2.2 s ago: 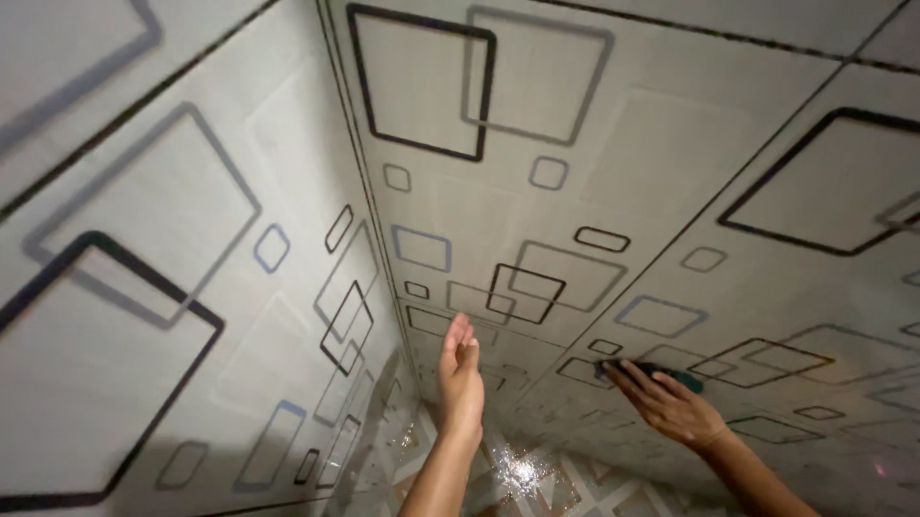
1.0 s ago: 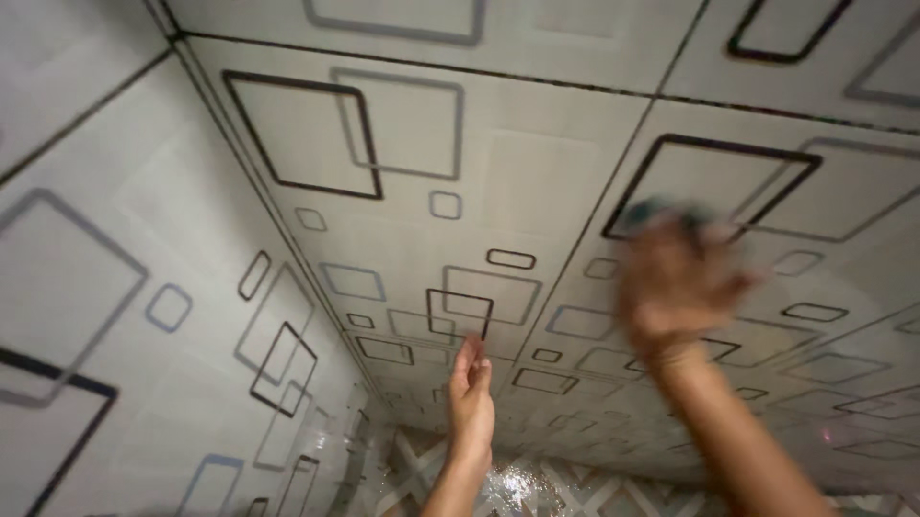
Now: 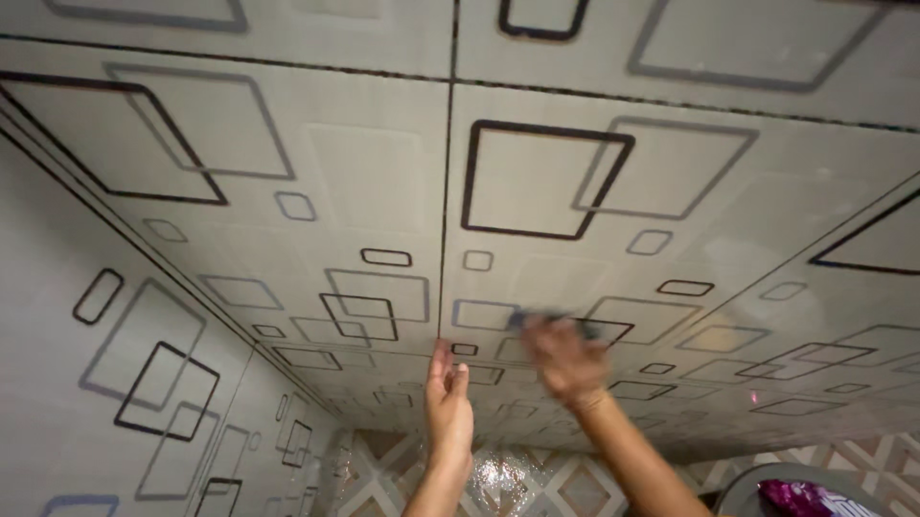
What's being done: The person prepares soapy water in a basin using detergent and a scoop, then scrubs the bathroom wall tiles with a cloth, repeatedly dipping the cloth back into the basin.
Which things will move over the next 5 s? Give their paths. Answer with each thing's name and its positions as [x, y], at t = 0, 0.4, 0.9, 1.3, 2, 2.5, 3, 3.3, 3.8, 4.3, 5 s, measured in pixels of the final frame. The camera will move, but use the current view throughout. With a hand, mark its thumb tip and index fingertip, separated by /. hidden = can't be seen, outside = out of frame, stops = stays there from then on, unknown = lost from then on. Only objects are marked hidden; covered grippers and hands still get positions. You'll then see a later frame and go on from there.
dark teal scrubbing cloth: [555, 325] [722, 325] [560, 346] [868, 277] [822, 239] [620, 375] [757, 245] [642, 278] [743, 326] [916, 370] outside
left hand: [462, 366]/[443, 342] [480, 365]/[454, 340] [495, 368]/[468, 343] [514, 367]/[484, 340] [540, 366]/[513, 338] [535, 371]/[513, 339] [557, 375]/[532, 344] [568, 379]/[544, 347] [605, 398]/[583, 364] [627, 404]/[602, 369] [716, 405]/[685, 368]
right hand: [559, 337]/[558, 313] [702, 333]/[708, 314] [546, 356]/[533, 335] [836, 284]/[897, 263] [776, 258]/[804, 222] [603, 385]/[570, 373] [711, 284]/[741, 245] [628, 291]/[621, 266] [724, 338]/[763, 317] [907, 382]/outside outside

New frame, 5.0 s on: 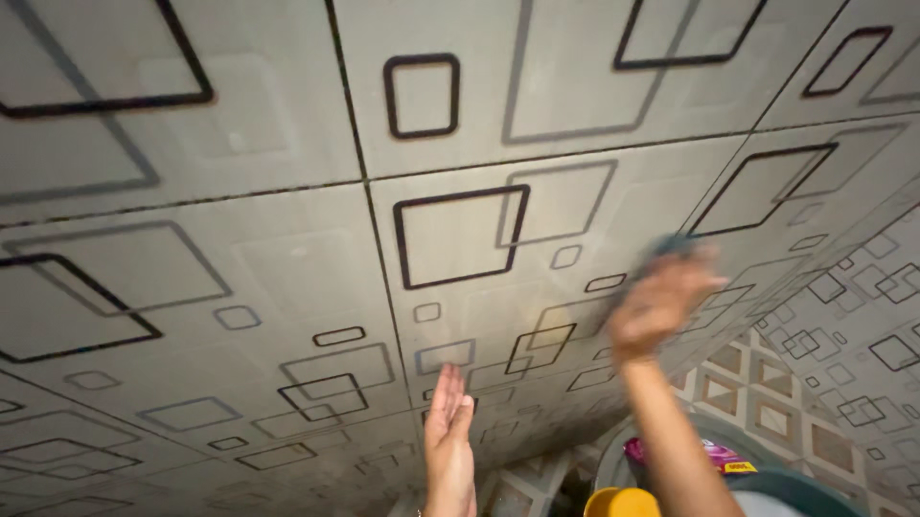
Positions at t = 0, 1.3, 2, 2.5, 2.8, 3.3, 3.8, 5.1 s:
dark teal scrubbing cloth: [664, 258] [756, 252] [838, 221] [863, 135] [755, 280] [698, 298] [709, 312] [663, 334]
left hand: [466, 398]/[448, 369] [530, 383]/[509, 352] [608, 358]/[592, 324] [614, 348]/[599, 317] [611, 348]/[600, 320] [598, 356]/[590, 330] [587, 372]/[573, 339] [531, 394]/[519, 364]
right hand: [645, 284]/[670, 255] [752, 248]/[790, 231] [835, 216]/[877, 191] [843, 165]/[876, 124] [768, 281]/[806, 268] [697, 297]/[730, 283] [744, 295]/[758, 291] [671, 334]/[695, 328]

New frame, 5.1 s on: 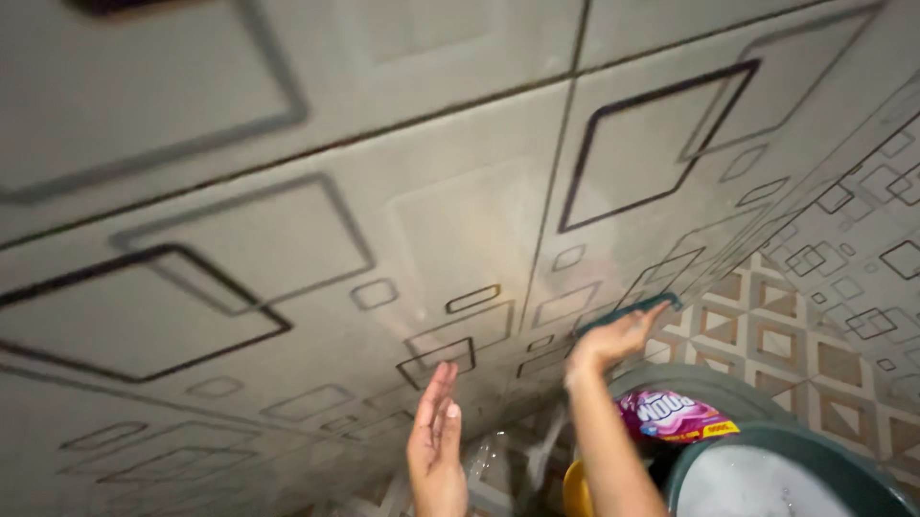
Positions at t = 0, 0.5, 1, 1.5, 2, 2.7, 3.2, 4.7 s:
dark teal scrubbing cloth: [627, 312] [492, 359] [590, 317] [646, 294] [706, 253] [639, 268] [474, 352] [237, 433]
left hand: [453, 408]/[442, 369] [435, 433]/[427, 393] [471, 432]/[463, 394] [525, 394]/[515, 361] [541, 384]/[531, 355] [489, 398]/[477, 370] [387, 433]/[373, 403] outside
right hand: [636, 312]/[666, 302] [504, 354]/[542, 342] [587, 319]/[627, 307] [666, 293]/[680, 284] [705, 256]/[741, 240] [613, 283]/[654, 260] [456, 375]/[428, 366] [229, 458]/[183, 451]

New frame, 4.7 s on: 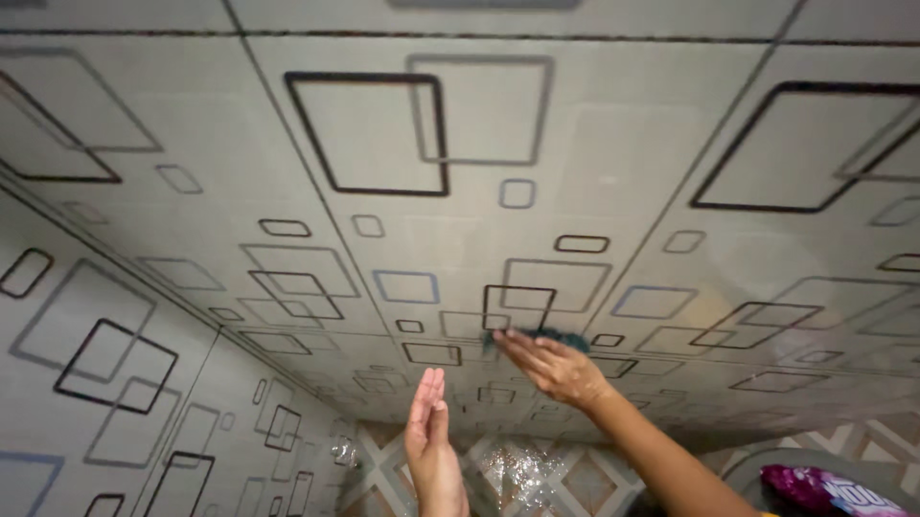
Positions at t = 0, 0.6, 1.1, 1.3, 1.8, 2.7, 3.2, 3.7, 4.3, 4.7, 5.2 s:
dark teal scrubbing cloth: [540, 342] [476, 283] [541, 350] [456, 339] [521, 348] [465, 322] [540, 415] outside outside outside outside
left hand: [438, 399]/[428, 371] [392, 428]/[381, 400] [374, 440]/[364, 412] [370, 443]/[360, 413] [362, 441]/[355, 411] [384, 433]/[376, 404] [473, 447]/[467, 421] outside/[678, 505] outside outside outside
right hand: [525, 358]/[499, 338] [456, 300]/[435, 283] [521, 370]/[489, 351] [451, 357]/[420, 336] [505, 366]/[467, 350] [453, 331]/[423, 312] [553, 411]/[536, 386] outside/[785, 513] outside outside outside

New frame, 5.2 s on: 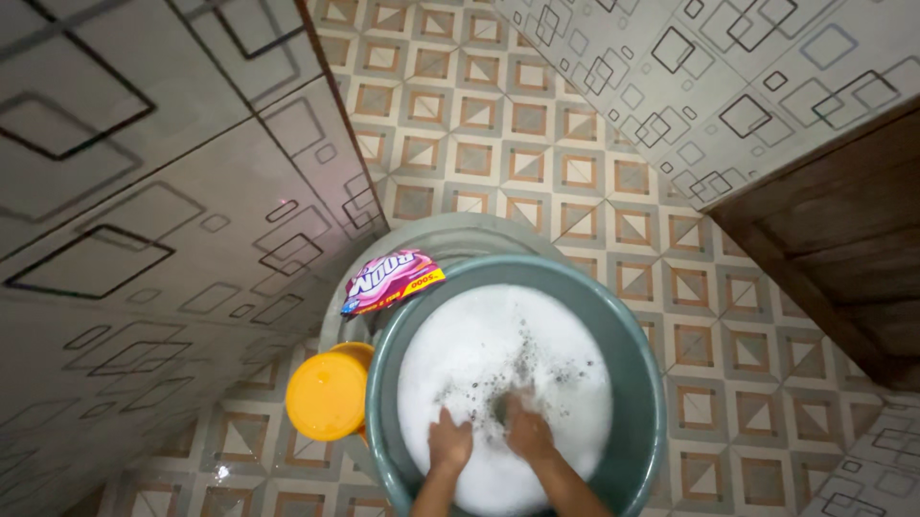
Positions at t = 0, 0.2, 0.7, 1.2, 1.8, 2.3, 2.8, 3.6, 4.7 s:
dark teal scrubbing cloth: [506, 408] [505, 416] [500, 388] [492, 366] [491, 391] [514, 384] [481, 432] outside hidden
left hand: [468, 423]/[442, 409] [476, 419]/[454, 404] [489, 392]/[489, 381] [478, 377]/[463, 357] [474, 371]/[493, 364] [503, 382]/[507, 368] [470, 431]/[453, 401] outside outside
right hand: [508, 429]/[517, 387] [504, 418]/[502, 385] [503, 395]/[506, 367] [499, 391]/[507, 352] [482, 360]/[482, 370] [517, 359]/[510, 363] [497, 384]/[472, 403] outside unknown

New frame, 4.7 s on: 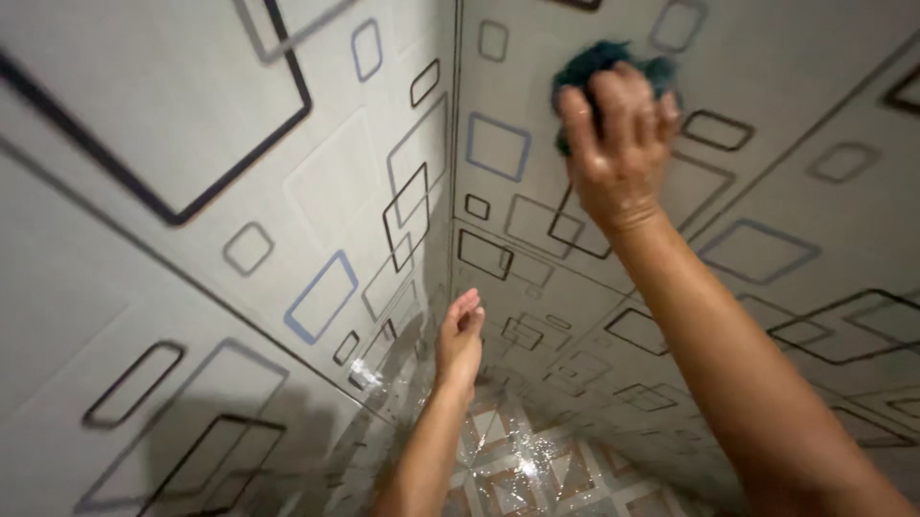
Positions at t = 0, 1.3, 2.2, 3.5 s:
dark teal scrubbing cloth: [609, 86] [561, 287] [559, 227] [598, 345]
left hand: [479, 310]/[476, 294] [460, 297]/[457, 281] [434, 313]/[429, 298] [506, 325]/[500, 308]
right hand: [568, 120]/[565, 96] [557, 305]/[545, 286] [554, 245]/[541, 239] [585, 361]/[570, 345]

